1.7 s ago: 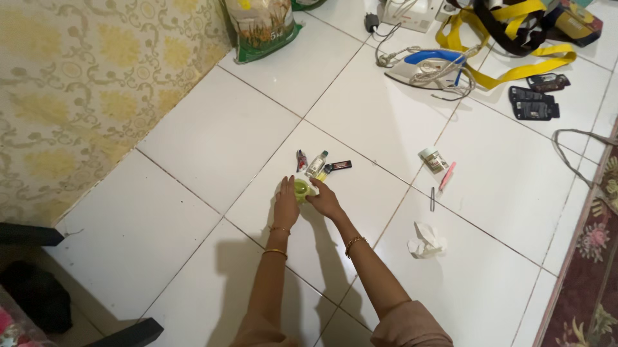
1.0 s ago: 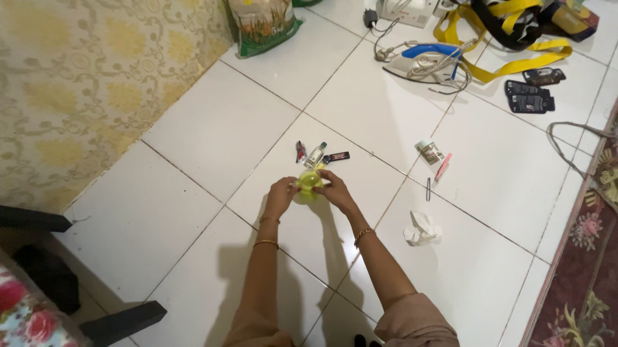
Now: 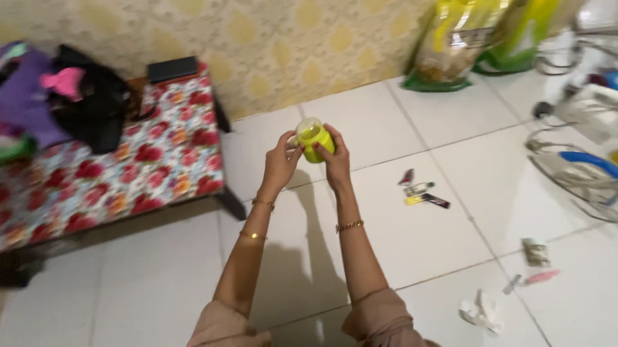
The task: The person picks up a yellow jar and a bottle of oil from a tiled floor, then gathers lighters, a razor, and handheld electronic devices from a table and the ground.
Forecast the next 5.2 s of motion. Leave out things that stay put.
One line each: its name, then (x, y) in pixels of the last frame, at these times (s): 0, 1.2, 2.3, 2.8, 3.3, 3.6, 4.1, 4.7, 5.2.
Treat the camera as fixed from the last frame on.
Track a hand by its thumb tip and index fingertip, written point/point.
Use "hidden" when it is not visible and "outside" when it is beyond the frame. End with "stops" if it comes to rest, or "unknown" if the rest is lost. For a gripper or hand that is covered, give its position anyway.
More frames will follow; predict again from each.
yellow jar with clear top: (315, 141) (95, 161) outside outside outside outside outside outside outside
left hand: (302, 148)/(294, 134) (115, 152)/(107, 141) outside outside outside outside outside outside outside
right hand: (316, 145)/(324, 126) (129, 165)/(124, 140) outside outside outside outside outside outside outside

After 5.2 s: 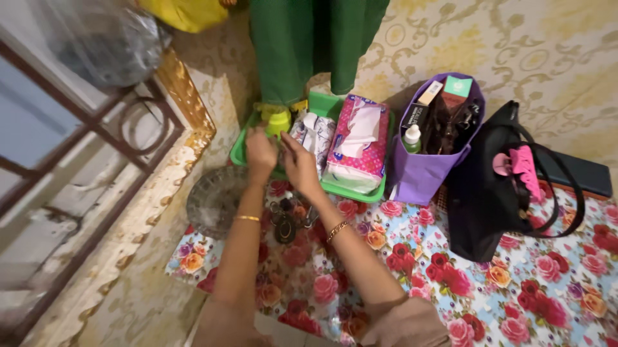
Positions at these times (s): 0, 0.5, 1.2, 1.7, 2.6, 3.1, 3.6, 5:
left hand: (272, 136)/(265, 122) (386, 153)/(393, 139) outside outside outside outside outside outside
right hand: (288, 151)/(284, 131) (388, 176)/(393, 149) outside outside outside unknown

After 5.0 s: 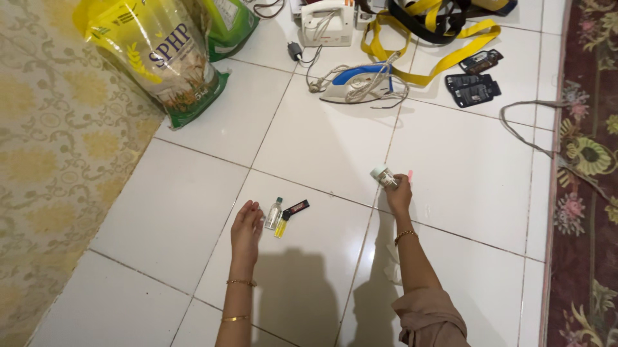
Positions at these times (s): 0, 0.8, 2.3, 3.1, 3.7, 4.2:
small clear jar with mint lid: (384, 176) (261, 186) outside outside (160, 346) (158, 346)
crumpled white tissue: (393, 265) (393, 265) hidden (286, 249) outside outside
left hand: (253, 211)/(252, 202) (260, 238)/(229, 209) outside outside outside outside
right hand: (386, 184)/(396, 175) (273, 200)/(269, 187) (227, 280)/(228, 262) (277, 247)/(281, 236) outside outside

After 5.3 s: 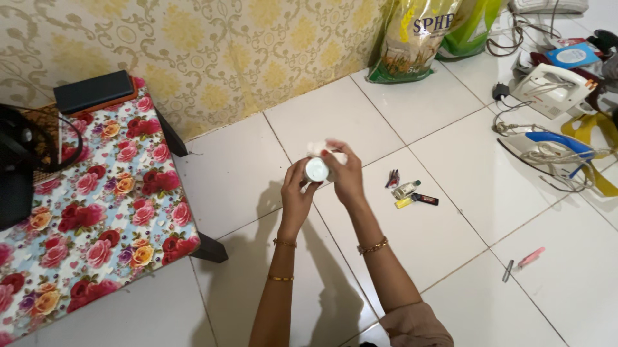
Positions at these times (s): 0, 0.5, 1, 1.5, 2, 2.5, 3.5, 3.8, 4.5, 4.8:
small clear jar with mint lid: (316, 171) (325, 171) (320, 173) (316, 166) (323, 168) (323, 164) (330, 167) (317, 163) (359, 197) (346, 189)
crumpled white tissue: (323, 151) (335, 154) (337, 178) (326, 176) (339, 177) (327, 177) (336, 174) (323, 176) (362, 153) (349, 167)
left hand: (320, 180)/(309, 157) (332, 190)/(308, 152) (311, 169)/(308, 154) (309, 166)/(305, 148) (336, 191)/(315, 140) (327, 189)/(316, 141) (344, 195)/(324, 143) (337, 192)/(308, 143) (357, 223)/(358, 164) (340, 207)/(330, 152)
right hand: (324, 154)/(322, 147) (337, 154)/(333, 151) (343, 169)/(331, 162) (337, 175)/(324, 164) (342, 171)/(332, 157) (326, 187)/(317, 171) (339, 173)/(336, 156) (336, 184)/(325, 181) (365, 155)/(358, 151) (366, 165)/(346, 163)

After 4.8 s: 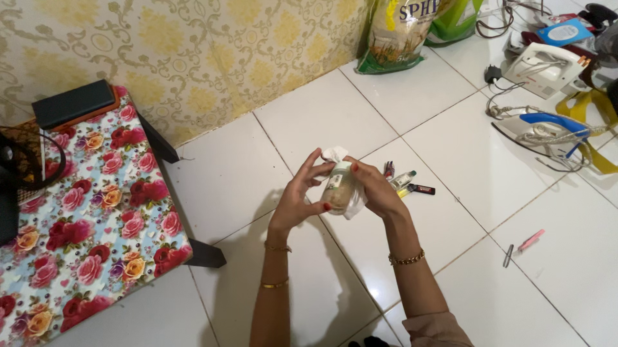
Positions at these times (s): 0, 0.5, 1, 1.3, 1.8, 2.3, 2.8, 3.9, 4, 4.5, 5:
small clear jar with mint lid: (339, 187) (337, 165) (331, 165) (326, 172) (323, 169) (305, 170) (273, 173) (65, 248) (46, 253) outside outside
crumpled white tissue: (342, 164) (357, 168) (343, 162) (340, 172) (336, 176) (335, 178) (329, 207) stops
left hand: (333, 206)/(319, 150) (310, 163)/(321, 145) (324, 167)/(311, 157) (332, 173)/(308, 155) (333, 175)/(321, 155) (303, 171)/(306, 155) (243, 175)/(278, 164) (85, 265)/(63, 253) (68, 269)/(45, 260) outside outside
right hand: (357, 161)/(337, 160) (362, 161)/(352, 147) (349, 158)/(338, 142) (340, 161)/(334, 160) (335, 166)/(328, 157) (338, 162)/(333, 161) (330, 182)/(330, 173) (111, 274)/(83, 251) (93, 275)/(67, 252) outside outside

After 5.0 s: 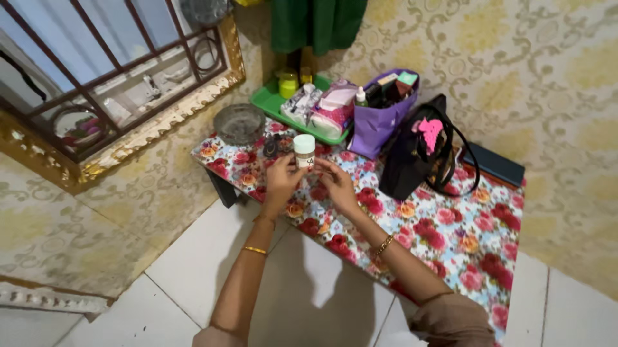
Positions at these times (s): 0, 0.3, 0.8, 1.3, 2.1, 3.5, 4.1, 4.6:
small clear jar with mint lid: (304, 152) (300, 143) (279, 116) (274, 87) (270, 82) hidden hidden hidden
left hand: (306, 168)/(295, 153) (302, 160)/(294, 145) (284, 129)/(276, 118) (273, 100)/(266, 87) (271, 98)/(266, 95) (515, 319)/(528, 315) outside outside
right hand: (321, 177)/(316, 161) (317, 166)/(312, 153) (292, 145)/(291, 129) (277, 110)/(279, 99) (275, 117)/(275, 100) (528, 332)/(529, 318) outside outside

